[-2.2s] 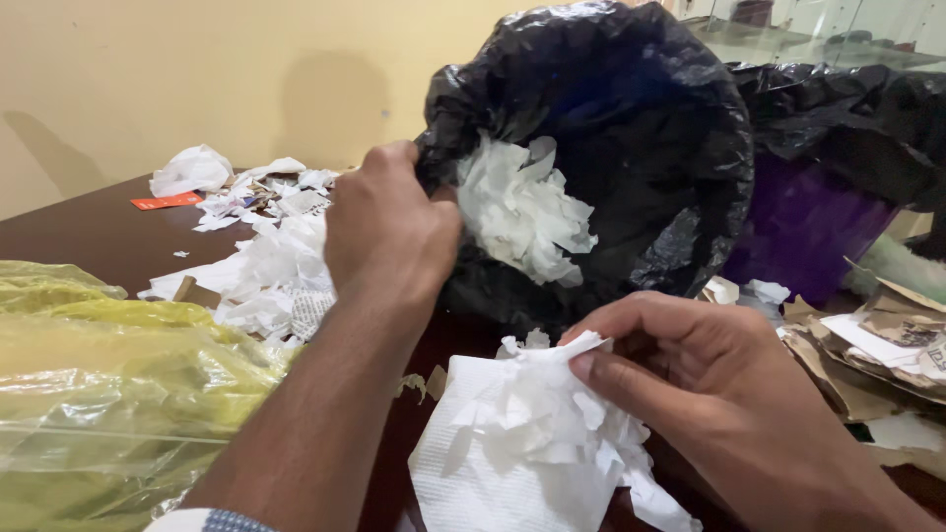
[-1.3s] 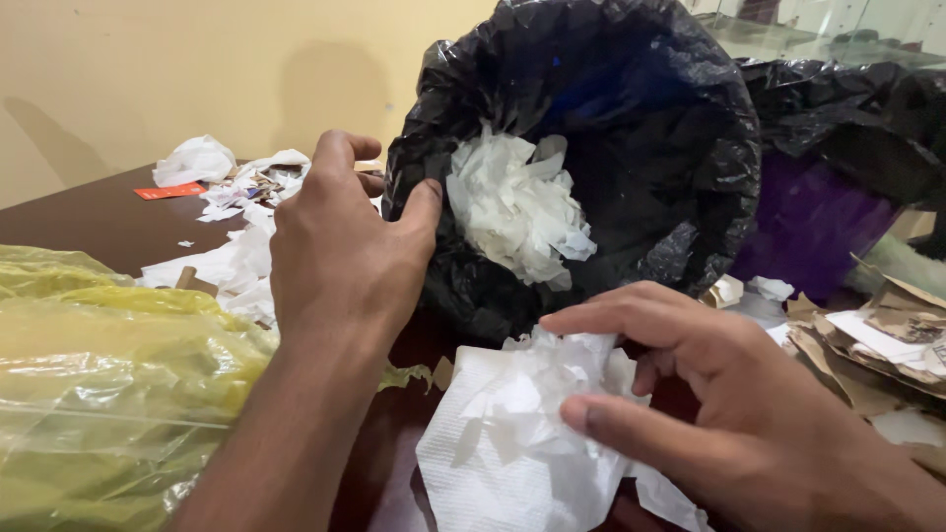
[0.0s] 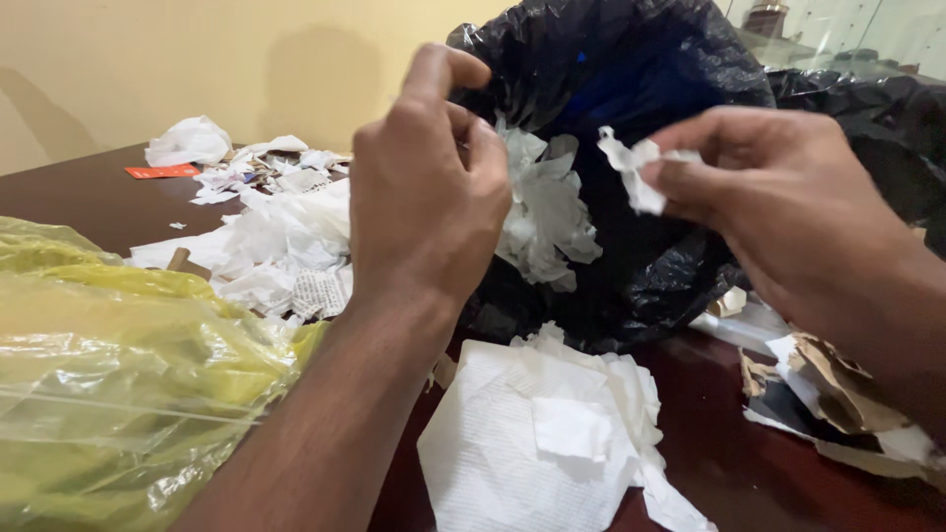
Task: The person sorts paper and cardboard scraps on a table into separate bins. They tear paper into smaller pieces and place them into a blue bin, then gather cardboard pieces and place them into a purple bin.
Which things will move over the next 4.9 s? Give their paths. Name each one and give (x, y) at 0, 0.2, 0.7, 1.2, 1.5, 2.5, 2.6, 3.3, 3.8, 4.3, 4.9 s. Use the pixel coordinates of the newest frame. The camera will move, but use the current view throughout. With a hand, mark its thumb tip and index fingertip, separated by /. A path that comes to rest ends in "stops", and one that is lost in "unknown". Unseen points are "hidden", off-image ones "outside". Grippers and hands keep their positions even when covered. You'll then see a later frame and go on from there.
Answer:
small torn white tissue piece: (639, 168) (594, 175) hidden hidden hidden hidden hidden hidden hidden hidden hidden
large embossed white napkin: (525, 440) (525, 440) (525, 440) (525, 440) (525, 440) (525, 440) (525, 440) (525, 440) (525, 440) (526, 446) (571, 378)
left hand: (478, 123)/(478, 79) (483, 167)/(500, 105) (476, 197)/(491, 134) (458, 186)/(458, 128) (453, 188)/(456, 135) (442, 184)/(445, 136) (443, 186)/(446, 138) (445, 189)/(450, 142) (441, 190)/(449, 147) (435, 187)/(445, 147) (441, 187)/(453, 149)
right hand: (656, 178)/(647, 175) (595, 180)/(589, 170) (547, 218)/(550, 215) (572, 218)/(563, 196) (572, 206)/(569, 190) (556, 175)/(558, 181) (562, 179)/(568, 192) (588, 216)/(593, 228) (588, 281)/(586, 266) (546, 447)/(518, 344) (597, 332)/(588, 318)

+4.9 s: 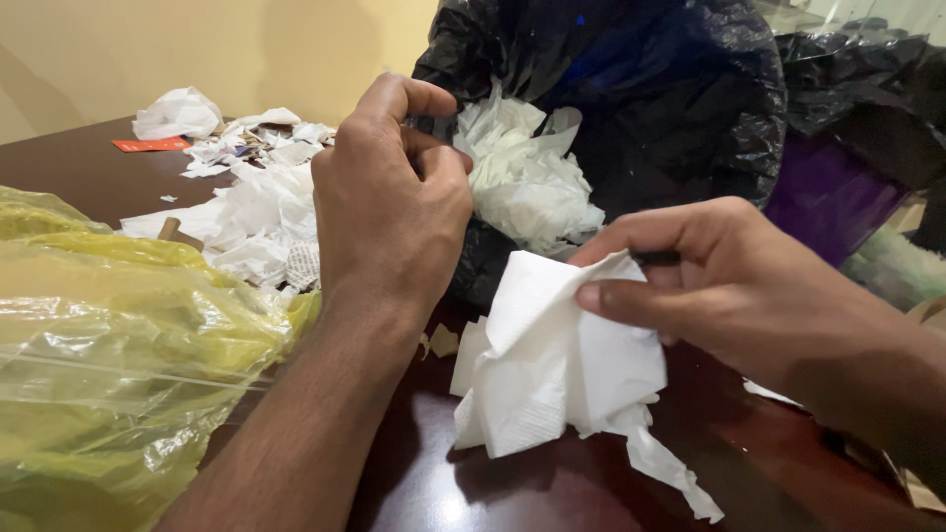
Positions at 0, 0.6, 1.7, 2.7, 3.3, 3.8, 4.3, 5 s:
large embossed white napkin: (562, 347) (585, 280) (543, 223) (635, 133) (552, 125) (543, 209) (559, 215) (572, 213)
left hand: (429, 151)/(442, 111) (470, 132)/(476, 111) (499, 132)/(492, 117) (492, 108)/(489, 117) (484, 117)/(486, 138) (496, 133)/(494, 156) (510, 151)/(512, 168) (490, 133)/(497, 154)
right hand: (589, 301)/(581, 288) (636, 224)/(626, 239) (699, 184)/(682, 187) (652, 119)/(626, 116) (566, 110)/(576, 77) (545, 212)/(532, 181) (554, 182)/(572, 143) (685, 153)/(660, 131)

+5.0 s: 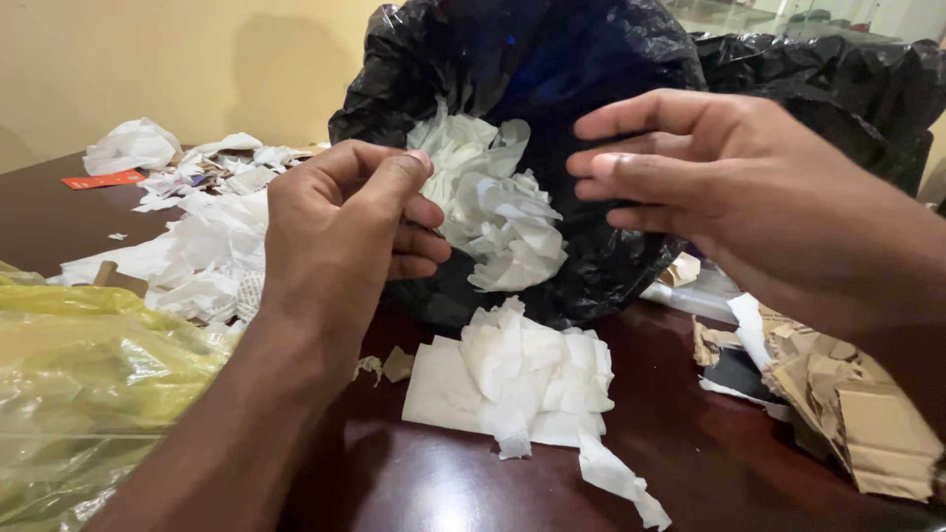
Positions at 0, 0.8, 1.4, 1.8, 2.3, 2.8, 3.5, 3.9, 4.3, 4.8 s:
bunch of torn white tissue: (535, 366) (521, 381) (529, 372) (509, 379) (501, 371) (508, 367) (570, 286) (566, 248) (542, 249) (510, 267)
left hand: (419, 161)/(431, 180) (424, 168)/(437, 186) (415, 154)/(430, 178) (416, 153)/(429, 177) (417, 154)/(435, 178) (414, 148)/(429, 173) (411, 151)/(426, 176) (524, 209)/(518, 197) (533, 236)/(526, 221) (521, 245)/(519, 224)
right hand: (611, 169)/(591, 147) (512, 397)/(508, 381) (530, 349)/(524, 334) (498, 390)/(501, 366) (504, 393)/(508, 369) (495, 397)/(515, 374) (618, 235)/(604, 257) (658, 189)/(617, 218) (609, 200)/(557, 216) (544, 238)/(532, 231)

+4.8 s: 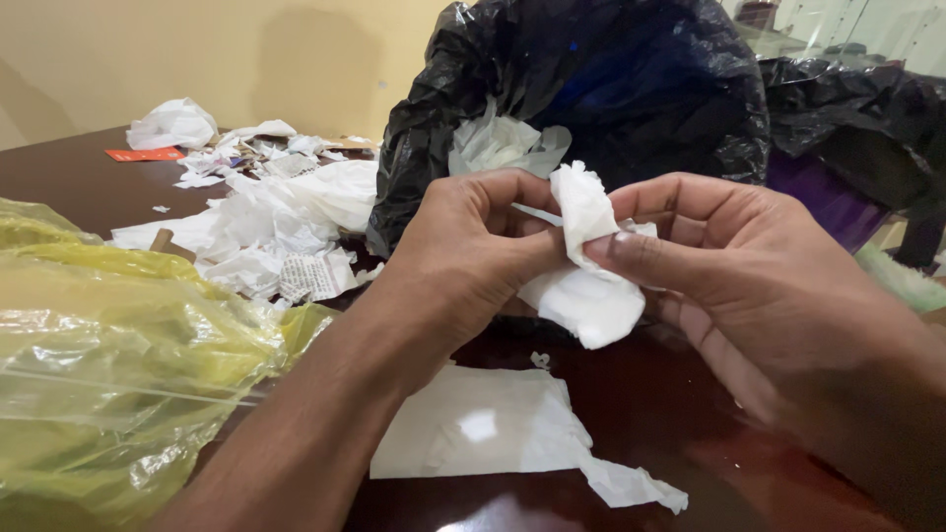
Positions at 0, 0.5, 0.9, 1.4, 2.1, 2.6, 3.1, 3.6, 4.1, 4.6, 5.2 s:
bunch of torn white tissue: (588, 259) (618, 156) (531, 120) (518, 189) (523, 203) (523, 203) (523, 203) (523, 203) (523, 203) hidden hidden
flat folded white napkin: (476, 423) (476, 423) (476, 423) (476, 423) (476, 423) (476, 423) (476, 423) (459, 403) (537, 324) (621, 280) (610, 252)
twisted white tissue strip: (634, 485) (634, 485) (634, 485) (634, 485) (634, 485) (634, 485) (634, 485) (644, 460) (653, 438) (597, 439) (597, 439)
left hand: (584, 240)/(579, 221) (517, 175)/(520, 176) (450, 130)/(448, 138) (445, 131)/(440, 145) (450, 143)/(448, 157) (452, 137)/(446, 146) (431, 122)/(429, 134) (433, 133)/(431, 148) (454, 131)/(455, 139) (575, 186)/(570, 166) (606, 236)/(609, 194)
right hand: (606, 236)/(591, 229) (633, 151)/(634, 134) (546, 145)/(551, 117) (525, 200)/(535, 189) (574, 162)/(569, 163) (594, 153)/(581, 157) (492, 391)/(505, 382) (477, 421)/(482, 408) (558, 330)/(552, 342) (637, 244)/(609, 253) (619, 212)/(591, 218)

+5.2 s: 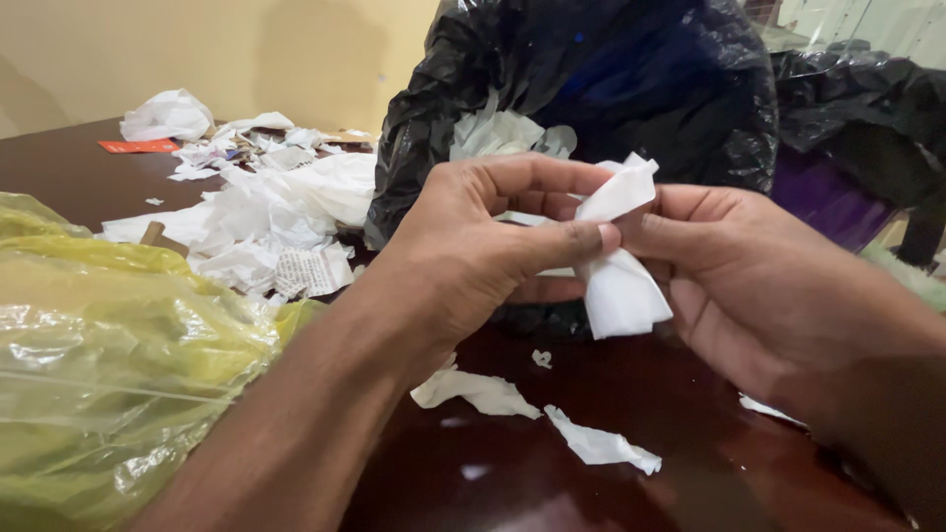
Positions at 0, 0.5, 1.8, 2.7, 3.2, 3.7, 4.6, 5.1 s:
flat folded white napkin: (618, 251) (608, 256) (571, 227) (545, 229) stops
twisted white tissue strip: (602, 443) (602, 443) (602, 443) (602, 443) (594, 389) (587, 338) (585, 161) hidden
left hand: (616, 235)/(618, 191) (599, 227)/(605, 204) (533, 214)/(551, 183) (592, 374)/(496, 329) (531, 441)/(511, 404) (564, 307)/(544, 270) (485, 234)/(492, 224) (479, 233)/(480, 207)
right hand: (626, 210)/(597, 217) (630, 211)/(587, 222) (688, 230)/(652, 243) (706, 265)/(676, 266) (698, 282)/(666, 284) (650, 296)/(627, 278) (610, 155)/(614, 144) (556, 150)/(552, 142)

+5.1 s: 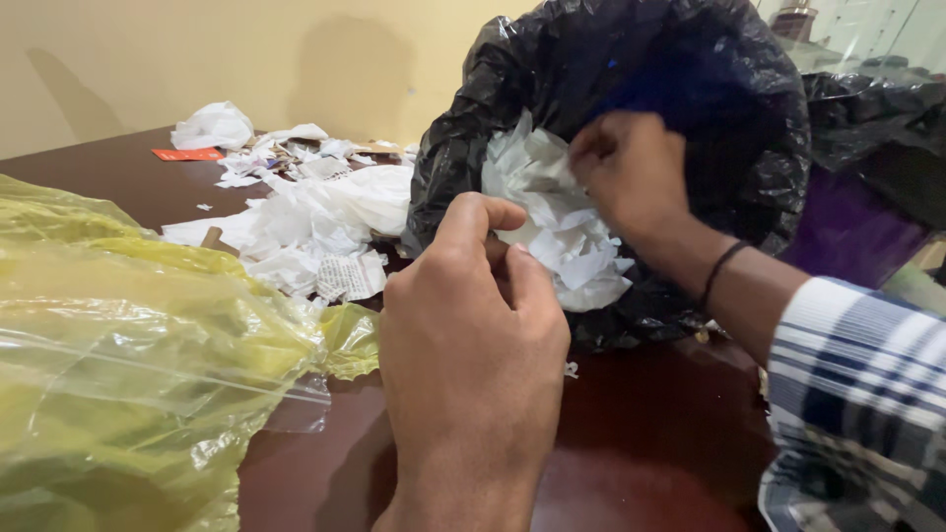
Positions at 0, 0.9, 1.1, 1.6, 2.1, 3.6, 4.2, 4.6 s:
blue bin with black liner: (613, 170) (613, 170) (613, 170) (613, 170) (605, 170) (603, 51) (587, 34) (584, 35)
left hand: (515, 243)/(515, 218) (504, 257)/(484, 222) (479, 286)/(458, 236) (477, 295)/(438, 252) (484, 243)/(437, 252) (591, 87)/(398, 71) (597, 180)/(553, 117) (577, 154)/(533, 98)
right hand: (579, 163)/(575, 154) (633, 166)/(613, 155) (643, 199)/(619, 193) (663, 286)/(645, 278) (703, 296)/(762, 270) (760, 106)/(747, 130) (732, 105)/(719, 125) (728, 115)/(703, 146)

